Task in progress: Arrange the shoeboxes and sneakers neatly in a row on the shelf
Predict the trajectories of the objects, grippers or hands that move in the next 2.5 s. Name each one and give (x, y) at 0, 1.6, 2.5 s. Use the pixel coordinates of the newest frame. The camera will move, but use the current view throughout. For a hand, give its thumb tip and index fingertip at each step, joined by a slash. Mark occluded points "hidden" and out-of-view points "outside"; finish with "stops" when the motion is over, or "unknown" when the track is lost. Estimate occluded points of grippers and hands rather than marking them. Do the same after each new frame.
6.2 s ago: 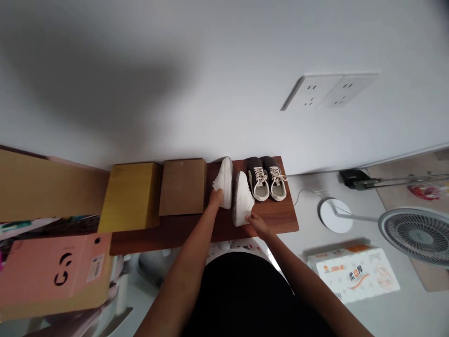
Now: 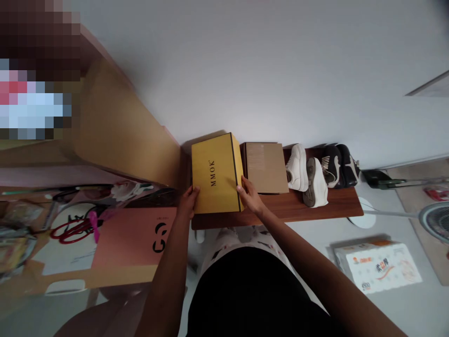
left hand: (199, 187)/(199, 184) (203, 181)/(194, 176) (251, 171)/(246, 170)

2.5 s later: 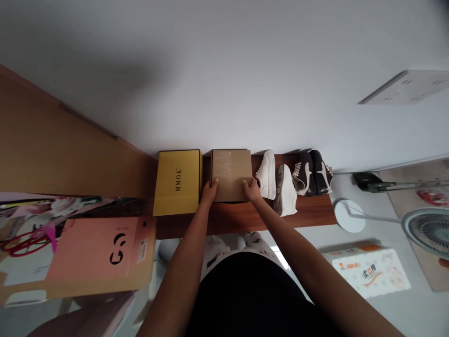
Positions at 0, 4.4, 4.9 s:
left hand: (218, 180)/(215, 178) (213, 182)/(206, 178) (265, 194)/(258, 181)
right hand: (244, 180)/(249, 175) (249, 181)/(247, 178) (295, 204)/(295, 199)

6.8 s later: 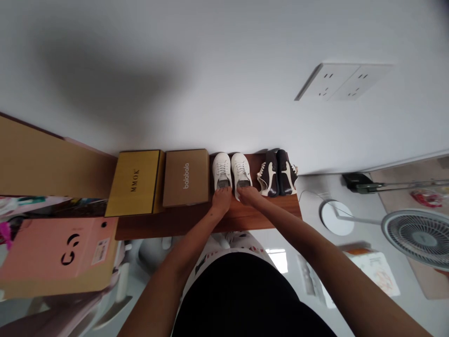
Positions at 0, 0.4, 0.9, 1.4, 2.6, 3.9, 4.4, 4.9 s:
yellow MMOK shoebox: (135, 183) (135, 183) (135, 183) (135, 183) (135, 183) (135, 183) (135, 183) (118, 186)
brown balabala shoebox: (187, 177) (187, 177) (187, 177) (187, 177) (187, 177) (187, 177) (187, 177) (185, 193)
left hand: (228, 195)/(231, 194) (228, 195)/(230, 194) (245, 193)/(242, 185) (270, 197)/(265, 191) (270, 188)/(269, 190) (248, 201)/(248, 190) (138, 222)/(144, 223) (117, 222)/(114, 215)
right hand: (240, 197)/(239, 195) (238, 196)/(238, 195) (249, 192)/(249, 193) (285, 188)/(289, 187) (278, 188)/(279, 187) (259, 197)/(261, 193) (198, 215)/(198, 219) (180, 218)/(213, 210)

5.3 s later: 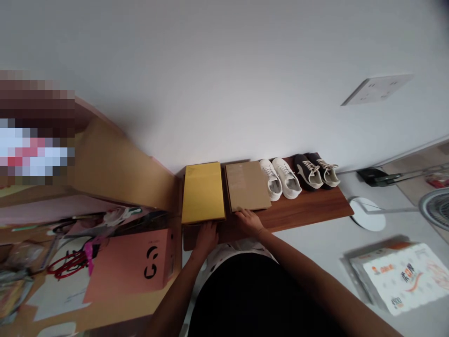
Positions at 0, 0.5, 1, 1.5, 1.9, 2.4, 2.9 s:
white sneaker: (287, 178) (287, 178) (293, 174) (296, 187) stops
black sneaker with cream laces: (324, 170) (324, 170) (324, 170) (324, 170) (324, 166) (332, 166) (332, 167)
left hand: (216, 235)/(217, 223) (274, 214)/(273, 204) (280, 185)/(280, 185) (279, 184)/(273, 180) (321, 186)/(321, 185) (320, 179)/(313, 179) (281, 204)/(280, 202)
right hand: (241, 221)/(234, 215) (287, 209)/(285, 202) (299, 184)/(296, 188) (308, 198)/(304, 203) (325, 182)/(323, 181) (336, 173)/(332, 182) (328, 196)/(324, 197)

